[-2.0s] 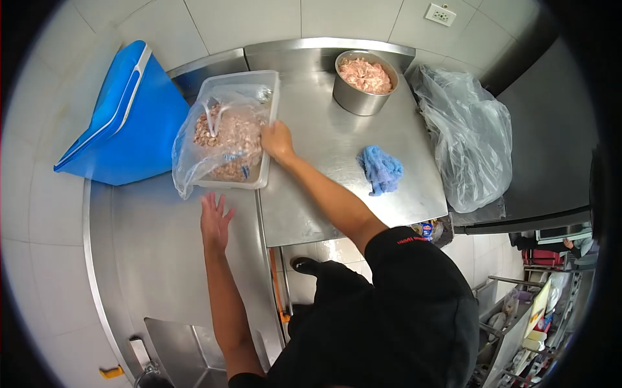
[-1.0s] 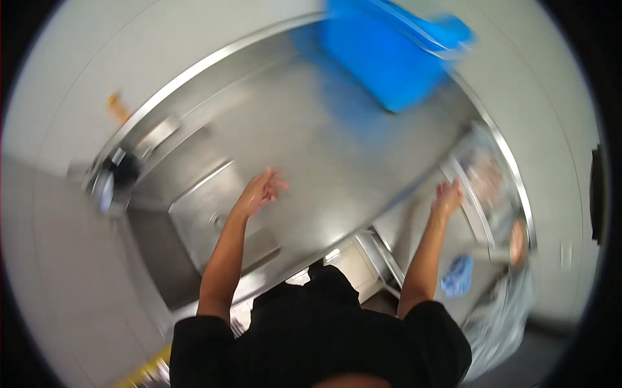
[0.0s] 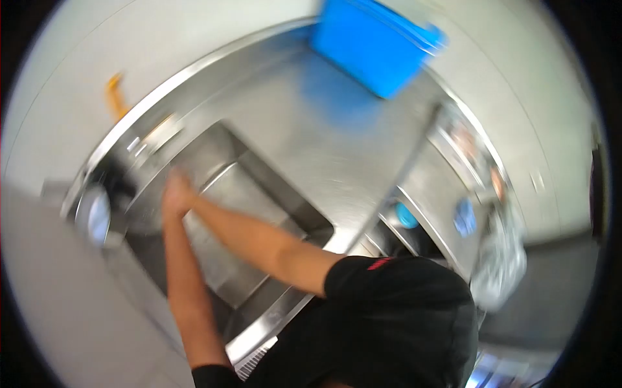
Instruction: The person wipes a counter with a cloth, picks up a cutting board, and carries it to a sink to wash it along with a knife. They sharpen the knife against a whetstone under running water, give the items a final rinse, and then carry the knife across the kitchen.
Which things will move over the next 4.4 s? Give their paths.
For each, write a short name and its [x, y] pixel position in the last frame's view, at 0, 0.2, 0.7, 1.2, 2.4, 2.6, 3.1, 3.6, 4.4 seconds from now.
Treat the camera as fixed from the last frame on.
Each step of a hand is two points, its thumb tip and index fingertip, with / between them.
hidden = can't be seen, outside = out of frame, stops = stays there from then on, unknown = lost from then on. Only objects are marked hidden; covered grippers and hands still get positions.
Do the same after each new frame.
blue cloth: [465, 216] [465, 216] [465, 216] [417, 153] [406, 112] [371, 129] [455, 213] [488, 204] hidden
metal faucet handle: [160, 156] [160, 156] [160, 156] hidden hidden hidden [150, 154] [145, 158] hidden
left hand: [190, 187]/[186, 180] [198, 181]/[197, 173] [187, 194]/[187, 191] [205, 192]/[206, 192] [155, 180]/[159, 175] [159, 161]/[155, 154] [168, 162]/[157, 145] [192, 219]/[184, 213] [359, 329]/[338, 331]
right hand: [160, 172]/[168, 160] [172, 188]/[176, 183] [390, 185]/[394, 176] [421, 159]/[424, 159] [403, 118]/[406, 116] [378, 133]/[376, 129] [459, 211]/[455, 212] [484, 206]/[490, 208] [343, 351]/[336, 349]

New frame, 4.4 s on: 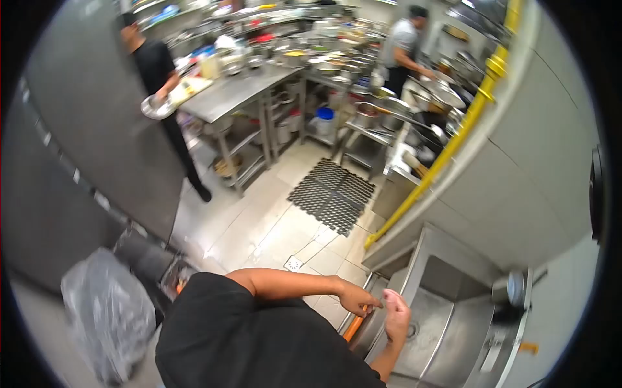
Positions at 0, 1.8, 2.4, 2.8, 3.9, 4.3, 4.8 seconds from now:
left hand: [363, 315]/[378, 309] [278, 197]/[267, 222] [278, 163]/[272, 181] [264, 141]/[268, 161] [285, 129]/[289, 152] [265, 141]/[258, 145] [221, 113]/[213, 112]
right hand: [391, 299]/[387, 295] [343, 197]/[343, 196] [318, 162]/[321, 164] [325, 140]/[327, 144] [264, 72]/[267, 77] [225, 80]/[230, 82] [188, 87]/[191, 86]

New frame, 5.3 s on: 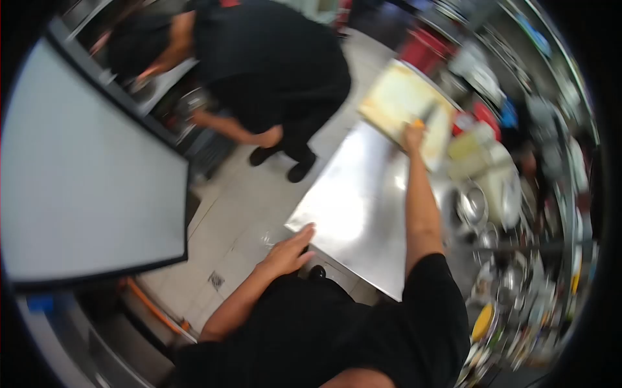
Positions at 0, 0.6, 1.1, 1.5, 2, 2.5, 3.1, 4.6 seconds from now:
knife with orange handle: [423, 118] [430, 206] [435, 227] [435, 228] [434, 229] [437, 226] [434, 228] [441, 226]
stained white cutting board: [406, 112] [406, 112] [406, 112] [406, 112] [406, 112] [415, 116] [436, 131] [407, 171]
left hand: [313, 253]/[316, 233] [353, 256]/[356, 240] [378, 189]/[373, 179] [387, 272]/[380, 271] [387, 167]/[379, 155] [367, 104]/[352, 111] [406, 148]/[403, 147] [350, 185]/[349, 186]
right hand: [406, 124]/[420, 125] [418, 240]/[434, 229] [421, 254]/[435, 244] [427, 253]/[434, 249] [429, 249]/[438, 247] [423, 250]/[438, 244] [421, 250]/[434, 244] [428, 248]/[441, 242]

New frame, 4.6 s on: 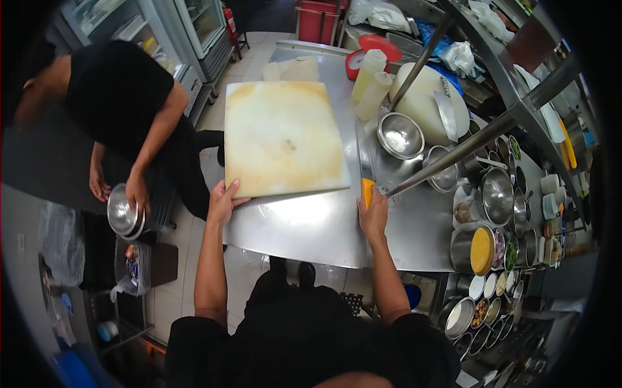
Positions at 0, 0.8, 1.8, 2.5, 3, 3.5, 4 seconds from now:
stained white cutting board: [284, 139] [271, 220] [273, 215] [273, 213] [277, 215] [279, 223] [299, 231]
left hand: [237, 179]/[242, 180] [234, 262]/[246, 262] [258, 340]/[251, 342] [269, 346]/[262, 343] [268, 335]/[265, 332] [263, 335]/[269, 330] [277, 323]/[269, 316]
right hand: [362, 201]/[375, 188] [314, 216]/[318, 199] [312, 219]/[315, 202] [315, 216]/[317, 199] [316, 217]/[318, 202] [308, 219]/[318, 201] [316, 227]/[325, 209]

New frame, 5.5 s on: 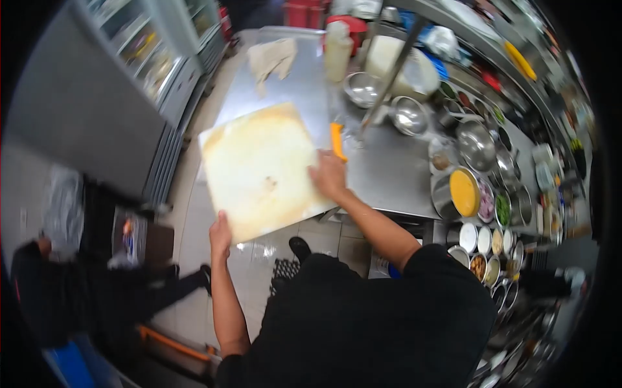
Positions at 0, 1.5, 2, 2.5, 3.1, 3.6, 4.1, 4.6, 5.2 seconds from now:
stained white cutting board: [264, 173] [269, 191] [267, 190] [262, 200] [261, 201] [262, 197] [272, 189] stops
left hand: [221, 213]/[230, 218] [232, 235]/[240, 239] [237, 236]/[243, 237] [237, 240]/[245, 243] [238, 241]/[244, 242] [242, 242]/[244, 241] [243, 237]/[245, 240] [236, 238]/[243, 243] [234, 239]/[239, 244]
right hand: [310, 168]/[318, 153] [316, 182]/[331, 187] [314, 181]/[326, 184] [312, 182]/[327, 182] [311, 183]/[327, 182] [311, 183]/[324, 182] [316, 183]/[329, 186] stops

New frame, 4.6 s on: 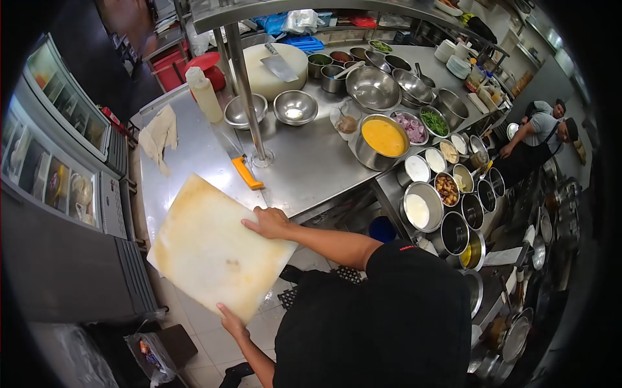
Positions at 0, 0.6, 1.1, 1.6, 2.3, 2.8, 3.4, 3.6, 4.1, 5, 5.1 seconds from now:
stained white cutting board: [220, 247] [219, 248] [218, 248] [219, 248] [219, 248] [216, 255] [211, 352] [213, 385] outside outside outside
left hand: [218, 304]/[230, 305] [218, 306]/[227, 306] [217, 305]/[228, 304] [219, 304]/[230, 305] [216, 307]/[228, 308] [215, 311]/[223, 308] [233, 387]/[246, 382] outside outside outside outside
right hand: [245, 223]/[261, 216] [245, 222]/[260, 216] [245, 222]/[260, 216] [245, 222]/[260, 217] [245, 222]/[260, 216] [244, 226]/[261, 220] [216, 316]/[222, 306] [203, 353]/[206, 341] outside outside outside

